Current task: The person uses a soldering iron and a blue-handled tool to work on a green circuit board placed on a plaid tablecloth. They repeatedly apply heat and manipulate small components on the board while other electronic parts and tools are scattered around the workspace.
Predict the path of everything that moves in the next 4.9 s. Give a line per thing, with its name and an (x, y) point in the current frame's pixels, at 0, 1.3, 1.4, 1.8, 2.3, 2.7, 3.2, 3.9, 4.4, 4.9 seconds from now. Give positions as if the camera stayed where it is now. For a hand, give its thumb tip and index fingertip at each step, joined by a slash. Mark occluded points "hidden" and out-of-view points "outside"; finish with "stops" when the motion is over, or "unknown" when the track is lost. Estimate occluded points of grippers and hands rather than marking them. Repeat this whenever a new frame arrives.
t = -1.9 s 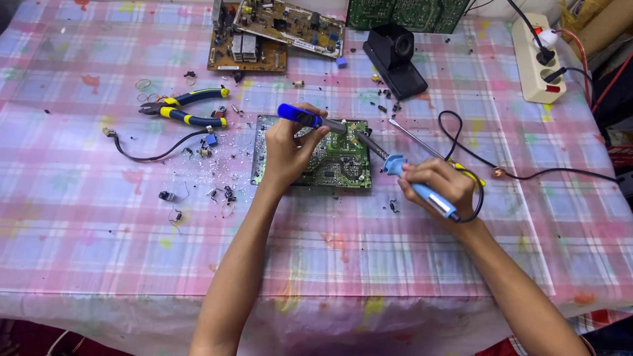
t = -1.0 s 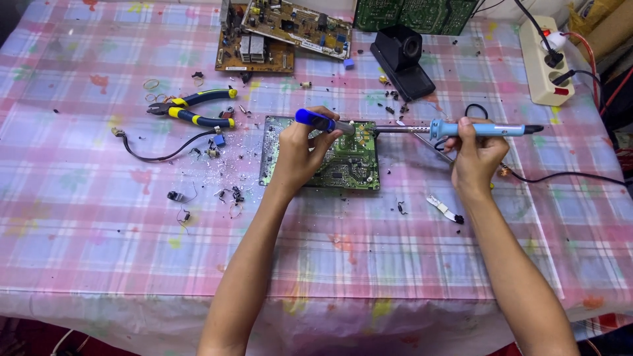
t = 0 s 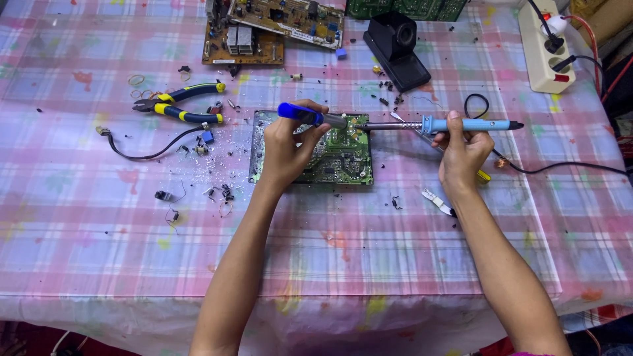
light blue soldering iron: (445, 125) (454, 125) (457, 126) (455, 126) (448, 127) (443, 118) (406, 59) (405, 44) (385, 45) (389, 50)
blue and silver desoldering pump: (311, 117) (321, 121) (330, 114) (342, 76) (324, 121) (320, 119) (318, 117) (274, 122) (274, 145) (269, 121)
left hand: (324, 121)/(317, 107) (336, 128)/(331, 117) (348, 125)/(344, 111) (359, 85)/(352, 76) (342, 128)/(336, 113) (339, 128)/(332, 113) (337, 128)/(328, 112) (290, 127)/(283, 120) (277, 160)/(283, 149) (269, 128)/(252, 138)
right hand: (452, 110)/(449, 124) (463, 111)/(462, 123) (465, 114)/(464, 125) (462, 112)/(460, 123) (456, 113)/(453, 121) (449, 102)/(448, 113) (389, 62)/(396, 61) (389, 61)/(391, 51) (373, 68)/(374, 55) (377, 69)/(376, 58)

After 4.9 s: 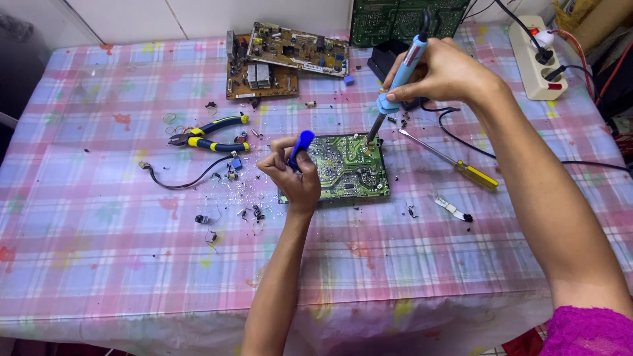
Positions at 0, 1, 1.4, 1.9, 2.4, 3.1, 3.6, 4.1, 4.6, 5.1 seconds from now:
light blue soldering iron: (399, 83) (422, 100) (435, 98) (454, 116) (484, 122) (456, 131) (450, 135) (414, 192) (428, 180) (451, 145)
blue and silver desoldering pump: (300, 149) (333, 142) (339, 144) (342, 144) (385, 104) (337, 146) stops
left hand: (299, 156)/(286, 165) (349, 148)/(334, 134) (353, 150)/(340, 135) (353, 149)/(342, 136) (393, 123)/(388, 93) (350, 149)/(340, 139) stops
right hand: (389, 100)/(388, 90) (408, 106)/(410, 98) (419, 95)/(426, 97) (444, 109)/(446, 119) (484, 112)/(484, 117) (455, 121)/(456, 126) (452, 123)/(450, 130) (399, 191)/(401, 187) (418, 183)/(421, 176) (454, 133)/(454, 142)

